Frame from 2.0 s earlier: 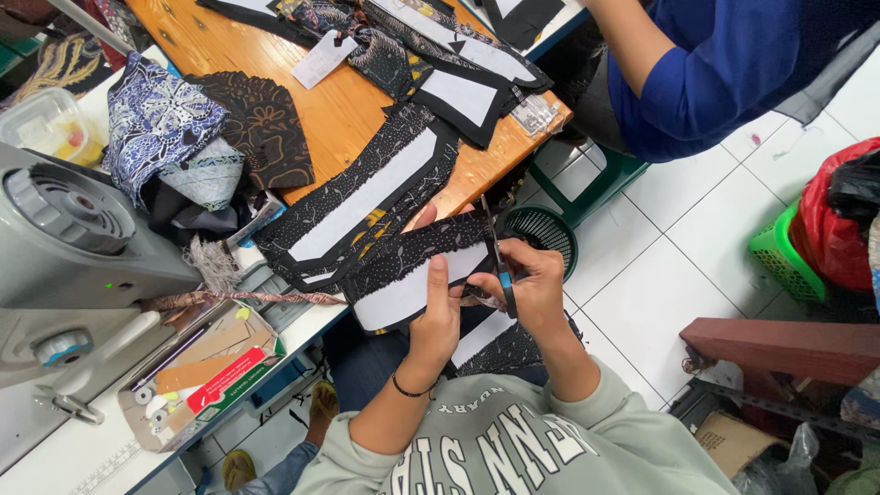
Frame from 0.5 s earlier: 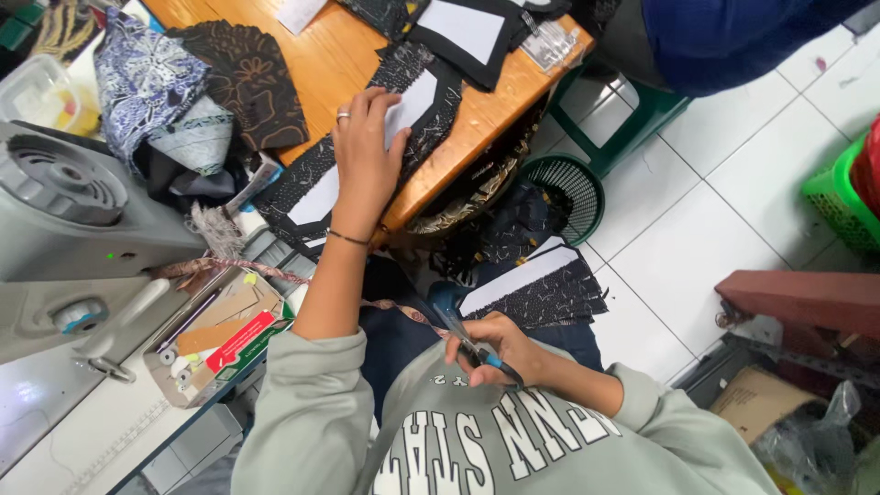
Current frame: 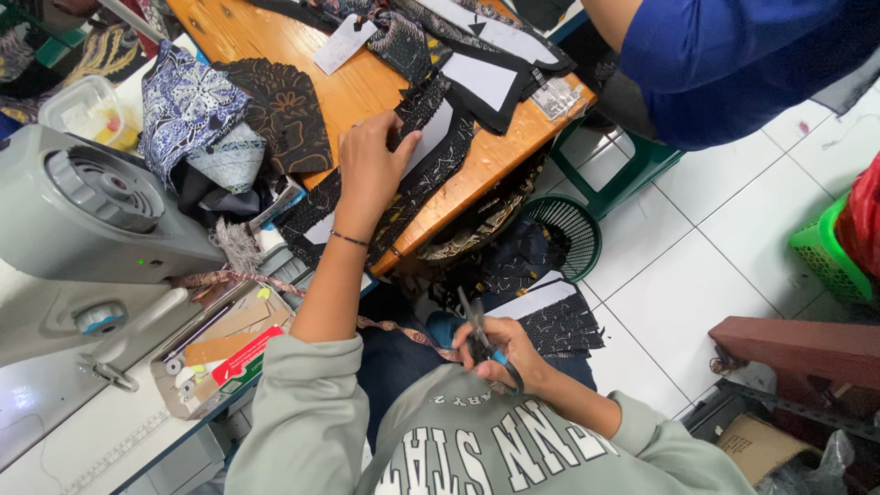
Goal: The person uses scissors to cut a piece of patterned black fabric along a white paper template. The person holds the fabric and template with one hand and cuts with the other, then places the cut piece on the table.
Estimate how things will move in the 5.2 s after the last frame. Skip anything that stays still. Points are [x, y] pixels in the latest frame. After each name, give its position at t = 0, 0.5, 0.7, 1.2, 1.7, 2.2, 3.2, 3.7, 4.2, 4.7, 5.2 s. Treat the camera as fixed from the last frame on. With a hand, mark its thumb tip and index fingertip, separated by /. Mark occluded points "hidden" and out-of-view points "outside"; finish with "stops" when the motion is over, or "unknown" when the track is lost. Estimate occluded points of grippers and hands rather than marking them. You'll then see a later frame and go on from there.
scissors with blue and black handles: [483, 340] [517, 260] [556, 243] [567, 225] [516, 277] [511, 279] [508, 283] [508, 280] [509, 282] [513, 280] [512, 275]
black and yellow patterned fabric piece with white template: [385, 172] [334, 165] [386, 185] [448, 225] [412, 224] [408, 243] [402, 257] [401, 261] [404, 261] [408, 263] [412, 267]
left hand: [419, 141]/[399, 132] [283, 151]/[301, 96] [347, 193]/[265, 150] [422, 245]/[433, 219] [397, 239]/[433, 211] [409, 252]/[463, 234] [410, 265]/[464, 246] [411, 269]/[465, 248] [413, 267]/[469, 252] [420, 269]/[476, 259] [426, 273]/[478, 265]
right hand: [479, 372]/[459, 345] [464, 276]/[484, 231] [500, 257]/[516, 229] [517, 239]/[537, 204] [486, 302]/[490, 265] [479, 301]/[489, 270] [478, 310]/[485, 275] [479, 303]/[491, 276] [477, 309]/[489, 274] [483, 307]/[494, 271] [483, 301]/[496, 268]

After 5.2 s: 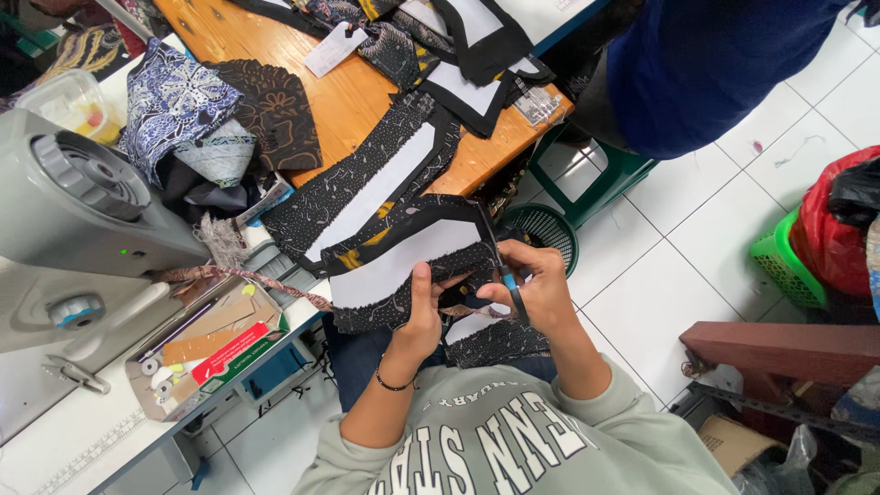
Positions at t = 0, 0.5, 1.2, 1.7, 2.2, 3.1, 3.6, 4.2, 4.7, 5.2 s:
scissors with blue and black handles: [503, 268] [512, 264] [523, 278] [507, 288] [528, 286] [538, 287] [540, 290] [539, 289] [538, 287] [534, 284]
black and yellow patterned fabric piece with white template: [404, 261] [411, 265] [415, 240] [421, 246] [419, 254] [423, 254] [424, 253] stops
left hand: [419, 267]/[469, 261] [428, 270]/[457, 258] [417, 254]/[429, 235] [422, 259]/[436, 242] [426, 269]/[440, 257] [431, 268]/[443, 257] [431, 270]/[445, 259] [430, 271]/[444, 260] [435, 276]/[447, 267] [435, 275]/[450, 266]
right hand: [475, 293]/[487, 262] [482, 288]/[495, 260] [502, 307]/[501, 276] [481, 312]/[481, 281] [509, 321]/[508, 285] [512, 317]/[511, 280] [514, 323]/[514, 278] [513, 315]/[518, 280] stops

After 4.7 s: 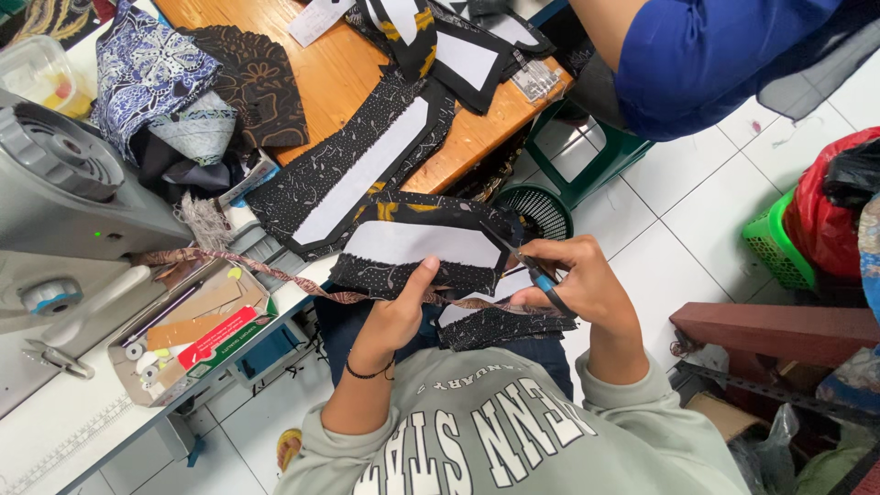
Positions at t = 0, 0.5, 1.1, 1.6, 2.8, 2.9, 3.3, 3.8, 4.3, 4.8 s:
scissors with blue and black handles: [536, 275] [532, 272] [530, 273] [526, 270] [531, 221] [509, 213] [477, 250] [477, 270] stops
black and yellow patterned fabric piece with white template: [421, 245] [422, 245] [421, 244] [425, 247] [423, 163] [382, 123] [386, 185] [397, 189] stops
left hand: [429, 263]/[442, 253] [430, 262]/[445, 252] [427, 262]/[438, 246] [434, 264]/[448, 254] [420, 169]/[413, 155] [391, 154]/[391, 144] [391, 220]/[398, 205] [403, 227]/[412, 212] [406, 230]/[416, 217] [408, 231]/[418, 217]
right hand: [510, 305]/[514, 267] [507, 302]/[511, 264] [512, 309]/[510, 264] [506, 301]/[508, 261] [482, 236]/[497, 208] [462, 226]/[478, 197] [455, 270]/[458, 252] [457, 291]/[462, 275] stops

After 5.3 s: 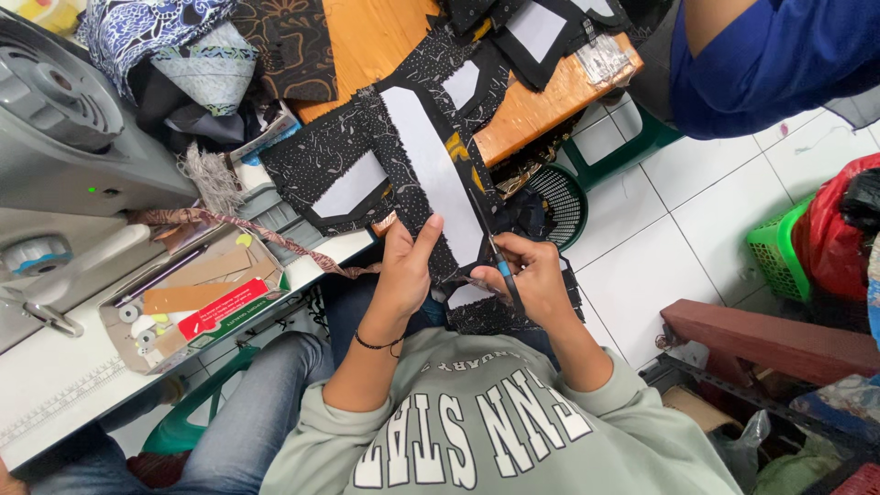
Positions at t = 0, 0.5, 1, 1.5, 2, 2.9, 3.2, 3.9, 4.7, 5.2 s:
scissors with blue and black handles: [500, 260] [503, 261] [510, 260] [516, 253] [516, 249] [518, 250] [523, 248] [521, 238] [525, 234] [529, 230]
black and yellow patterned fabric piece with white template: [430, 173] [442, 166] [448, 166] [450, 163] [455, 171] [457, 151] [464, 159] [463, 156] [479, 164] [481, 168]
left hand: [435, 220]/[446, 205] [436, 193]/[442, 178] [444, 199]/[451, 189] [452, 203]/[458, 205] [455, 210]/[459, 200] [455, 187]/[465, 182] [462, 194]/[470, 194] [462, 195]/[470, 197] [474, 179]/[484, 182] [478, 186]/[483, 196]
right hand: [473, 273]/[486, 257] [476, 276]/[492, 252] [479, 273]/[495, 248] [482, 269]/[498, 241] [483, 265]/[497, 234] [486, 267]/[502, 238] [488, 266]/[507, 230] [487, 256]/[503, 223] [490, 251]/[513, 225] [493, 247]/[512, 215]

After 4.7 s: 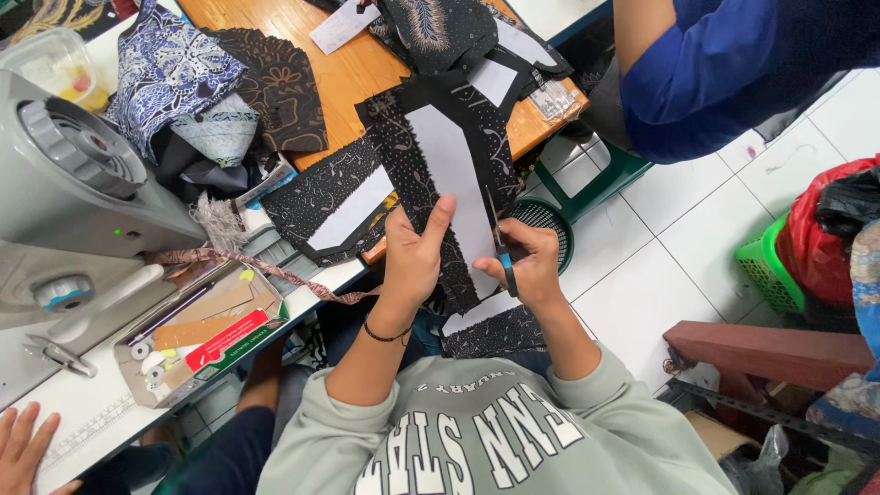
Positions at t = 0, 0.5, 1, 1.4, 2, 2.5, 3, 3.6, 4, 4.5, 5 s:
scissors with blue and black handles: [502, 249] [504, 243] [500, 248] [502, 245] [503, 240] [503, 241] [505, 237] [507, 234] [510, 230] [525, 255] [521, 250]
black and yellow patterned fabric piece with white template: [451, 188] [454, 193] [454, 201] [456, 206] [458, 211] [465, 219] [468, 222] [471, 226] [473, 230] [459, 235] [463, 236]
left hand: [447, 201]/[457, 204] [452, 207]/[458, 216] [444, 186]/[450, 180] [449, 194]/[458, 196] [452, 198]/[461, 197] [455, 192]/[459, 215] [459, 198]/[457, 224] [466, 208]/[467, 232] [470, 208]/[473, 225] [457, 210]/[467, 212] [464, 214]/[470, 216]
right hand: [471, 266]/[491, 243] [473, 260]/[488, 232] [470, 265]/[485, 235] [470, 261]/[489, 233] [469, 255]/[485, 226] [472, 259]/[492, 234] [473, 256]/[490, 228] [473, 250]/[492, 226] [475, 239]/[493, 219] [502, 283]/[506, 252] [496, 274]/[502, 248]

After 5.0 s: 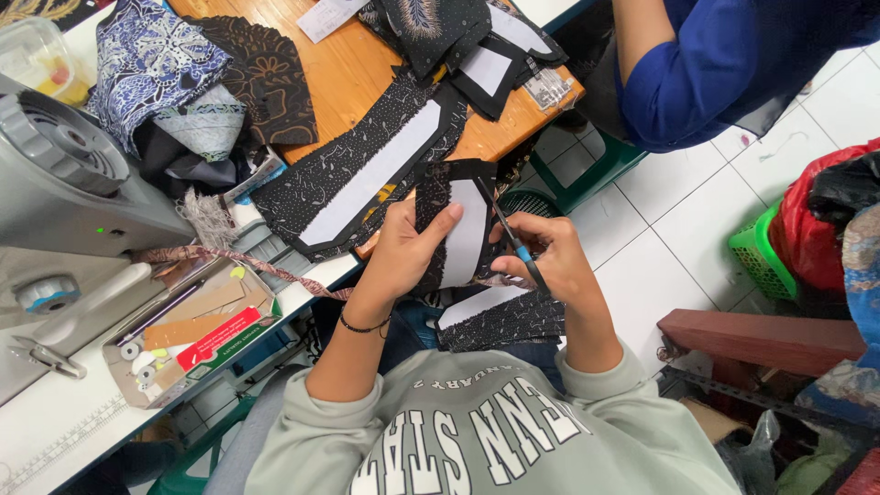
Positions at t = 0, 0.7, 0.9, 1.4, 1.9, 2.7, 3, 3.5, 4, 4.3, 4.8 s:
scissors with blue and black handles: [517, 245] [516, 245] [516, 244] [513, 239] [511, 237] [564, 205] [518, 212] [479, 268] [478, 250] stops
black and yellow patterned fabric piece with white template: [458, 231] [459, 232] [459, 231] [461, 235] [460, 238] [365, 258] [404, 230] [379, 215] [390, 223] stops
left hand: [458, 209]/[465, 210] [457, 210]/[464, 204] [458, 211]/[465, 206] [461, 218]/[470, 218] [465, 222]/[470, 230] [463, 286]/[450, 247] [431, 218]/[440, 184] [378, 207]/[387, 160] [386, 211]/[396, 165] stops
right hand: [491, 269]/[498, 242] [487, 264]/[499, 244] [487, 262]/[499, 243] [485, 259]/[497, 236] [481, 253]/[498, 234] [513, 214]/[533, 184] [476, 219]/[491, 191] [453, 293]/[454, 258] [451, 271]/[453, 239] stops

